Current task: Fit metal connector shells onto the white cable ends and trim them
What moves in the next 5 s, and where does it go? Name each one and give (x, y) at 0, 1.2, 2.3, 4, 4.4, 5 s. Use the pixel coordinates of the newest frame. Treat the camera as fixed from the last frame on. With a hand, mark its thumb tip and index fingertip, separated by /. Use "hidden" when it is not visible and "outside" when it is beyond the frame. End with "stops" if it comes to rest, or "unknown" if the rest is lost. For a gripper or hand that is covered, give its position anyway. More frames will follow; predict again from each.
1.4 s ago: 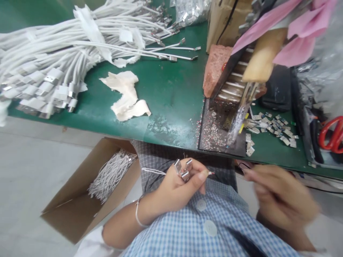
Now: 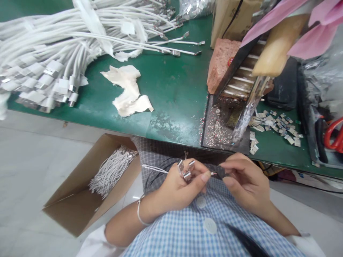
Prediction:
small bunch of white USB cables: (186, 171) (193, 181) (190, 176) hidden hidden (173, 164)
left hand: (210, 175)/(207, 179) (215, 189)/(209, 189) (211, 180)/(209, 183) unknown
right hand: (225, 177)/(219, 167) (222, 183)/(220, 188) (267, 183)/(251, 189) unknown

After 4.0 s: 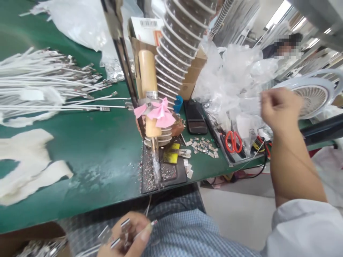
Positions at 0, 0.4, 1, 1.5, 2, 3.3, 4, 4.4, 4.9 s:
small bunch of white USB cables: hidden hidden (108, 244) (125, 233) (126, 239) (119, 209) (118, 211) (118, 212) (118, 218)
small metal connector: hidden hidden hidden (174, 218) (166, 219) (164, 191) (165, 190) (166, 190) (166, 195)
right hand: (274, 88)/(268, 96) (230, 115)/(226, 119) unknown

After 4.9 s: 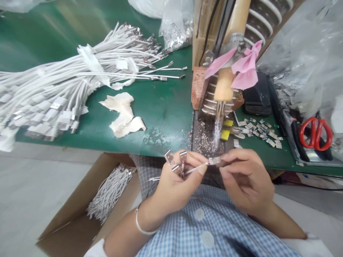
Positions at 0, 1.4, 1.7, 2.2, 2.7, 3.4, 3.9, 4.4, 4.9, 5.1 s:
left hand: (206, 168)/(205, 176) (206, 161)/(203, 168) (207, 162)/(204, 169) (208, 162)/(205, 170) (208, 162)/(206, 171) (208, 164)/(206, 170) (207, 165)/(207, 171) (206, 168)/(205, 175) (205, 164)/(205, 169) (207, 165)/(206, 169)
right hand: (225, 169)/(225, 172) (224, 168)/(222, 169) (223, 168)/(223, 169) (222, 167)/(223, 167) (221, 167)/(220, 167) (221, 166)/(221, 167) (219, 164)/(218, 166) (222, 173)/(221, 175) (223, 173)/(224, 175) (224, 170)/(224, 173)

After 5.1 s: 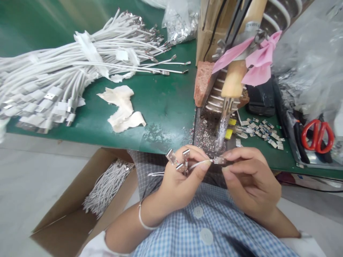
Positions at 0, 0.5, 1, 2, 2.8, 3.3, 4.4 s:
small bunch of white USB cables: (180, 161) (181, 161) (181, 162) (184, 170) (182, 170) (188, 175) (196, 177)
small metal connector: (219, 161) (220, 160) (219, 161) (217, 176) (215, 171) (214, 170) (213, 166)
left hand: (209, 164)/(208, 168) (211, 163)/(209, 168) (210, 164)/(209, 168) (210, 173)/(206, 179) (206, 172)/(205, 175) (206, 167)/(205, 173) (205, 166)/(204, 172)
right hand: (226, 170)/(227, 173) (227, 170)/(229, 172) (226, 171)/(228, 173) (223, 175)/(219, 176) (220, 175)/(215, 172) (218, 175)/(214, 171) (219, 172)/(212, 168)

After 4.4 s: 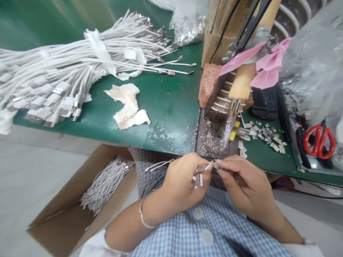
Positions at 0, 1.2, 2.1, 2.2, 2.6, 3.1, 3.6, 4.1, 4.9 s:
small bunch of white USB cables: (199, 176) (201, 173) (192, 172) (193, 175) (202, 186) (197, 181) (193, 182) (196, 185) (190, 182)
small metal connector: (217, 166) (218, 160) (221, 178) (222, 187) (221, 188) (221, 190) (221, 202) (217, 205) (216, 213)
left hand: (208, 165)/(207, 171) (208, 160)/(207, 168) (210, 174)/(204, 183) (210, 180)/(204, 188) (213, 194)/(203, 200) (205, 184)/(208, 190) (207, 181)/(208, 187) (202, 184)/(208, 188) (205, 182)/(205, 189)
right hand: (221, 172)/(215, 168) (224, 166)/(225, 166) (228, 181)/(231, 185) (234, 180)/(235, 184) (220, 185)/(221, 189) (225, 179)/(226, 187) (224, 176)/(224, 184) (212, 182)/(216, 184) (240, 182)/(230, 188)

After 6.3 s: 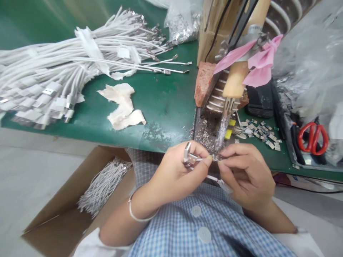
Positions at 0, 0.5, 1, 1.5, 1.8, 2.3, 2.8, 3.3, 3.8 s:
small bunch of white USB cables: (189, 157) (190, 158) (190, 158) (185, 164) (182, 167) (195, 184) (192, 184) (184, 175) (187, 162)
small metal connector: (225, 187) (226, 187) (223, 189) (220, 198) (218, 205) (217, 224) (216, 224) (219, 207) (222, 184)
left hand: (209, 158)/(206, 165) (208, 160)/(207, 166) (206, 159)/(205, 166) (208, 168)/(202, 174) (206, 171)/(199, 176) (201, 195)/(201, 197) (205, 191)/(203, 195) (204, 179)/(202, 186) (205, 163)/(204, 170)
right hand: (223, 165)/(222, 168) (220, 162)/(220, 164) (223, 167)/(221, 171) (225, 177)/(226, 183) (227, 181)/(231, 188) (219, 188)/(217, 193) (221, 182)/(225, 189) (242, 174)/(234, 179) (223, 163)/(225, 166)

